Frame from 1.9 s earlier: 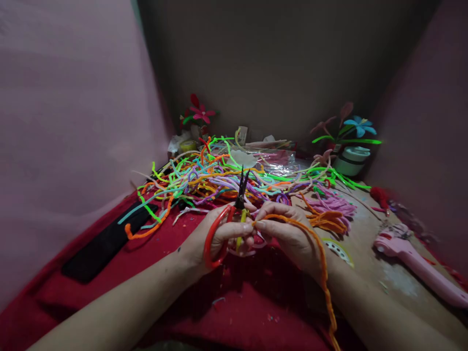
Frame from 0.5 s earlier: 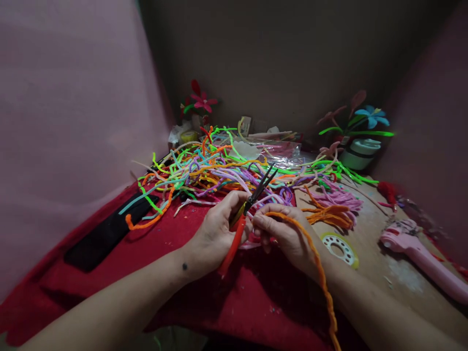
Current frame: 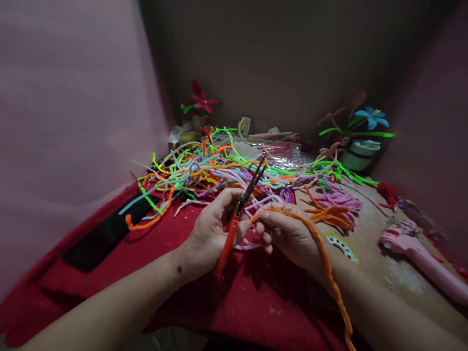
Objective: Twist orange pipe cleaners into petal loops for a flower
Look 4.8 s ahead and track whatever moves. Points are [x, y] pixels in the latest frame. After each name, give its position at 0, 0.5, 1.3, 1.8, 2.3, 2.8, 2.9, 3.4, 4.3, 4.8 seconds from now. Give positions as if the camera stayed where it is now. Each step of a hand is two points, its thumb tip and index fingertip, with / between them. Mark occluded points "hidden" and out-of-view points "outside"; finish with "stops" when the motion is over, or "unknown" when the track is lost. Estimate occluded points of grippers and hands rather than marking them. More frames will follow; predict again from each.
scissors with red and yellow handles: [237, 214] [242, 211] [245, 218] [246, 220] [246, 220] [223, 205] [214, 204] [203, 218] [215, 219] [215, 219]
orange pipe cleaner: [322, 251] [315, 251] [325, 247] [326, 246] [326, 247] [340, 242] [341, 244] [336, 238] [302, 186] [317, 204]
left hand: [252, 221]/[250, 202] [245, 222]/[249, 203] [238, 228]/[248, 217] [242, 229]/[252, 221] [243, 232]/[254, 223] [219, 211]/[225, 205] [213, 212]/[218, 206] [201, 221]/[207, 212] [278, 216]/[266, 229] [290, 246]/[263, 252]
right hand: [260, 213]/[258, 220] [263, 208]/[261, 214] [280, 196]/[279, 200] [280, 194]/[278, 199] [280, 194]/[280, 199] [280, 200]/[278, 200] [280, 203]/[279, 201] [269, 208]/[273, 204] [306, 170]/[304, 182] [331, 161]/[329, 160]

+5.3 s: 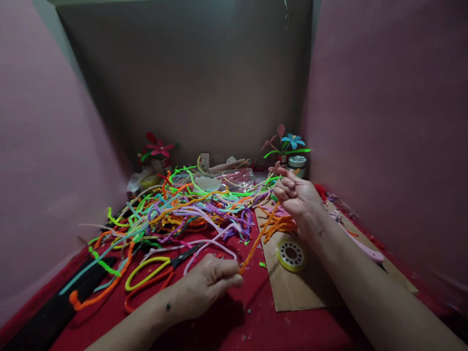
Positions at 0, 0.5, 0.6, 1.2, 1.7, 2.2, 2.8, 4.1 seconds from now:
orange pipe cleaner: [263, 229] [224, 206] [209, 204] [215, 223] [213, 218] [224, 236] [220, 226] [197, 220]
left hand: [246, 277]/[222, 288] [194, 221]/[195, 222] [178, 210]/[178, 209] [165, 210]/[163, 217] [159, 205]/[157, 208] [211, 225]/[218, 225] [209, 224]/[218, 225] [212, 230]/[213, 234]
right hand: [286, 167]/[284, 170] [285, 173]/[285, 170] [278, 178]/[279, 174] [269, 192]/[273, 190] [268, 190]/[271, 189] [274, 192]/[271, 186] [235, 217]/[233, 214] [208, 250]/[209, 254]

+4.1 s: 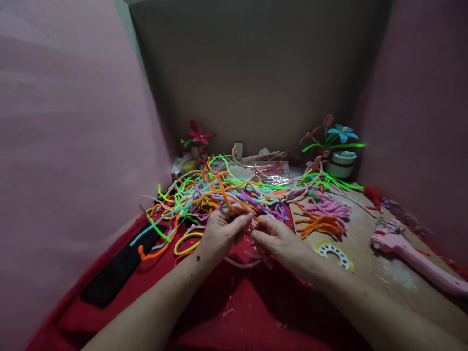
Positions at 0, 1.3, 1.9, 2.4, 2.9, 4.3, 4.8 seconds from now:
orange pipe cleaner: [238, 204] [237, 203] [238, 205] [238, 206] [241, 207] [249, 212] [242, 209]
left hand: [254, 215]/[252, 220] [256, 219]/[253, 229] [256, 220]/[253, 230] [257, 223]/[251, 232] stops
right hand: [248, 234]/[248, 238] [254, 229]/[254, 240] [260, 229]/[260, 232] [257, 230]/[258, 231] [251, 232]/[256, 243] [259, 232]/[258, 248] [255, 229]/[255, 239]

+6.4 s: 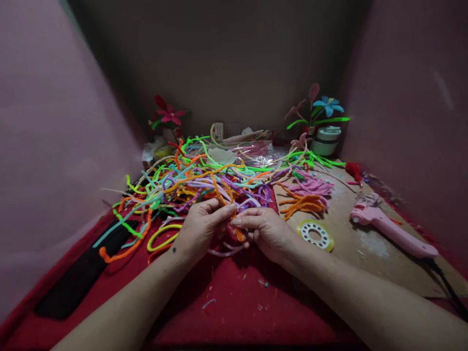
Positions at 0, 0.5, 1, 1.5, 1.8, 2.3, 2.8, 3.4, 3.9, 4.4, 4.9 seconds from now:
orange pipe cleaner: [225, 202] [226, 203] [230, 204] [233, 214] [228, 217] [232, 221] [227, 219] [236, 215] [235, 207] [234, 210] [234, 211]
left hand: [236, 206]/[228, 219] [237, 206]/[230, 217] [234, 208]/[235, 208] [229, 220]/[240, 224] [232, 226]/[234, 234] [237, 219]/[228, 228] [233, 220]/[234, 223] [239, 220]/[229, 226] [235, 214]/[232, 222] [239, 217]/[231, 228] [237, 217]/[230, 227]
right hand: [234, 223]/[235, 226] [233, 219]/[233, 224] [238, 220]/[237, 223] [241, 225]/[243, 227] [236, 228]/[242, 238] [241, 225]/[238, 235] [236, 221]/[242, 230] [241, 228]/[242, 240] [235, 218]/[239, 224] [241, 222]/[239, 228] [241, 221]/[236, 224]

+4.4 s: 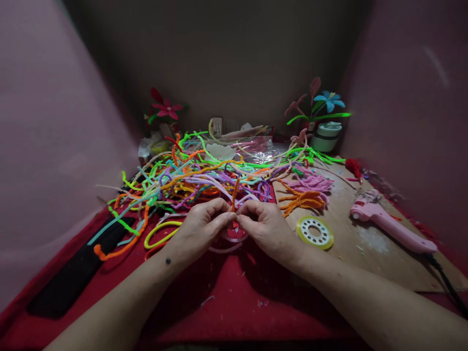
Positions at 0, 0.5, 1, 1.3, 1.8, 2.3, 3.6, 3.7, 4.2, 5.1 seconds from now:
orange pipe cleaner: [233, 207] [232, 207] [234, 209] [233, 215] [231, 215] [234, 220] [228, 220] [229, 218] [233, 217] [233, 207]
left hand: [238, 214]/[230, 224] [236, 214]/[229, 224] [238, 215]/[230, 226] [237, 211]/[229, 221] [235, 211]/[228, 221] [234, 209]/[227, 219] [229, 228]/[227, 225] [231, 226]/[230, 224] [232, 224]/[232, 227] [232, 207]/[225, 215]
right hand: [240, 218]/[238, 225] [240, 217]/[235, 221] [240, 217]/[227, 212] [240, 215]/[231, 215] [237, 214]/[232, 218] [244, 218]/[233, 216] [238, 223]/[229, 222] [239, 220]/[231, 221] [244, 219]/[237, 222] [242, 206]/[240, 211]

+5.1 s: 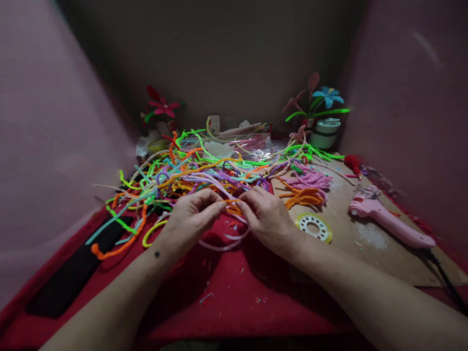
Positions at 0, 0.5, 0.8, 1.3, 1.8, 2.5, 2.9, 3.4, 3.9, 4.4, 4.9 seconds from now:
right hand: [240, 203]/[238, 208] [244, 206]/[240, 213] [247, 204]/[241, 208] [241, 212]/[236, 214] [242, 211]/[238, 212] [242, 212]/[238, 216] [243, 210]/[238, 216] [237, 211]/[225, 215] [235, 213]/[235, 214] [232, 212]/[232, 213] [233, 207]/[235, 212]

